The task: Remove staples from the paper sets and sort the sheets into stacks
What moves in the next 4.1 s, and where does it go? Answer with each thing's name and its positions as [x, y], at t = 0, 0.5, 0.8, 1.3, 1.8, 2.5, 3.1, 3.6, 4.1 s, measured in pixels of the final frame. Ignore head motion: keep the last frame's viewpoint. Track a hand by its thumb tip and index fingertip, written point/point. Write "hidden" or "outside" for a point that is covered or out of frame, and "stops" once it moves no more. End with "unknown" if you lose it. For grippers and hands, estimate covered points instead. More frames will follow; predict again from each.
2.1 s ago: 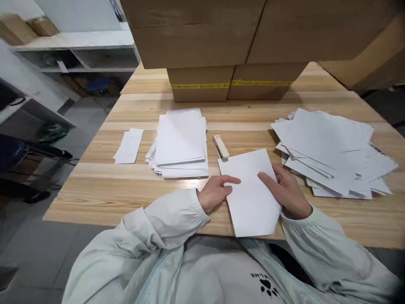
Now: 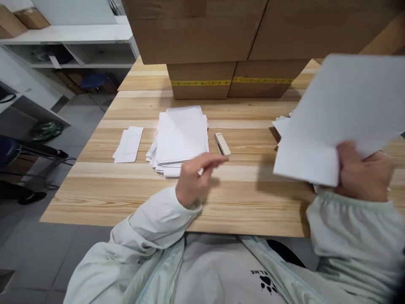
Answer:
white paper set: [339, 114] [322, 140] stops
left hand: [211, 163]/[224, 161] [195, 154]/[196, 142] [194, 154]/[195, 141] [195, 155]/[195, 142] [196, 155]/[195, 144] [180, 144]/[187, 130] [196, 154]/[195, 144] [194, 153]/[195, 143] [190, 149]/[194, 145]
right hand: [331, 143]/[327, 148] [281, 126]/[263, 129] [218, 129]/[213, 131] [210, 129]/[206, 129] [205, 134]/[201, 132] [205, 135]/[201, 133] [205, 128]/[202, 129] stops

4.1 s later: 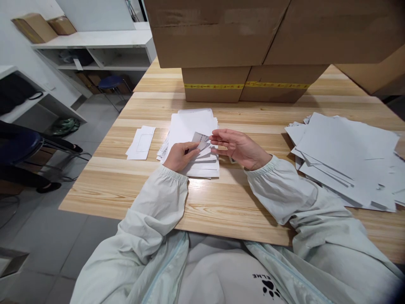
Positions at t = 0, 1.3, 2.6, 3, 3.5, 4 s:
left hand: [200, 151]/[204, 147] [206, 147]/[190, 123] [209, 155]/[204, 131] [208, 154]/[205, 132] [203, 146]/[202, 132] [194, 143]/[193, 130]
right hand: [217, 133]/[214, 133] [206, 145]/[202, 143] [207, 149]/[203, 133] [208, 148]/[203, 134] [207, 148]/[206, 129] [213, 133]/[210, 142]

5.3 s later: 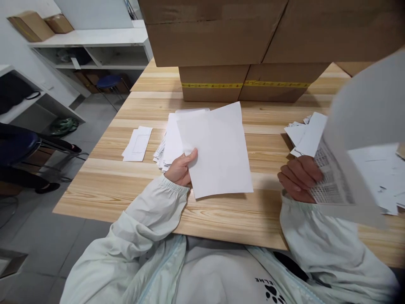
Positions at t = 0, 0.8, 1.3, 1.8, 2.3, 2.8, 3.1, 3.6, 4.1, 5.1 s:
white paper set: [216, 152] [244, 167] [237, 166] [240, 181] [245, 181] [265, 181] [275, 209] [271, 190] [273, 196] [270, 204]
left hand: [199, 147]/[208, 144] [211, 158]/[220, 158] [215, 165]/[227, 163] [221, 182]/[239, 167] [229, 182]/[241, 173] [238, 193]/[231, 162] [250, 210]/[248, 185] [257, 192]/[260, 184] [253, 190]/[259, 181] [254, 213]/[264, 198]

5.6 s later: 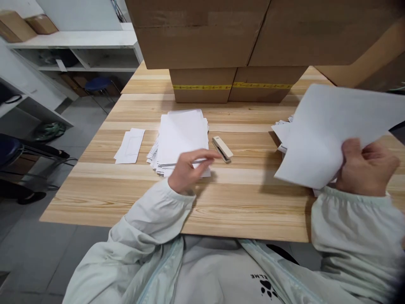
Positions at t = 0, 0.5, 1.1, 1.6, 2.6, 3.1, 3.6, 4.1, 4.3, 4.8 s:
white paper set: [332, 131] [318, 148] stops
left hand: [214, 161]/[221, 160] [194, 156]/[196, 147] [195, 157]/[195, 147] [200, 157]/[193, 146] [194, 156]/[191, 145] [195, 156]/[193, 142] [169, 142]/[175, 136] [168, 145]/[176, 141] stops
right hand: [344, 143]/[342, 150] [321, 125]/[310, 121] [207, 132]/[204, 133] [204, 128]/[202, 130] [204, 130]/[202, 132] [204, 130]/[201, 130] [205, 136]/[202, 136] [203, 136]/[201, 137] [203, 135]/[200, 136] [200, 140]/[197, 142]

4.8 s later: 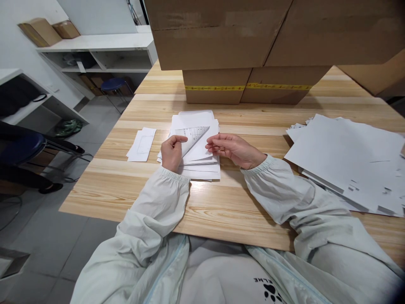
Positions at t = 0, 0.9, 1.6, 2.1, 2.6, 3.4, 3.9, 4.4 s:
white paper set: [192, 138] [192, 137] [192, 137] [209, 147] [236, 170] [240, 174] [243, 171] [243, 177]
left hand: [179, 145]/[186, 140] [207, 160]/[205, 147] [193, 145]/[198, 142] [222, 176]/[231, 172] [213, 153]/[223, 149] [216, 155]/[223, 152] [215, 155]/[219, 153] [228, 167]/[231, 164]
right hand: [211, 141]/[208, 143] [217, 133]/[216, 135] [215, 132]/[213, 137] [215, 134]/[215, 134] [244, 173]/[243, 169] [260, 166]/[254, 173] unknown

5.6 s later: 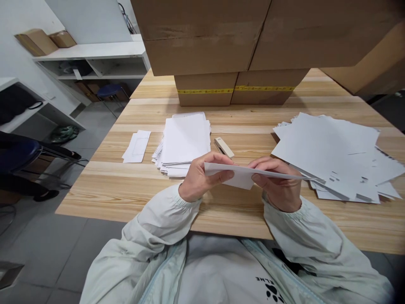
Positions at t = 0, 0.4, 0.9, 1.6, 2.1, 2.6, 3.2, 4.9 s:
white paper set: [243, 175] [250, 171] [250, 170] [257, 191] [262, 188] [262, 185] [253, 189] [313, 138]
left hand: [239, 171]/[234, 167] [251, 170]/[240, 166] [248, 167]/[236, 159] [244, 193]/[247, 186] [239, 184]/[242, 176] [239, 183]/[242, 174] [237, 180]/[237, 172] [200, 160]/[200, 149]
right hand: [250, 175]/[253, 175] [255, 173]/[260, 173] [257, 173]/[261, 172] [265, 170]/[272, 184] [272, 151]/[270, 146] [230, 140]/[226, 142] [211, 142]/[213, 148] unknown

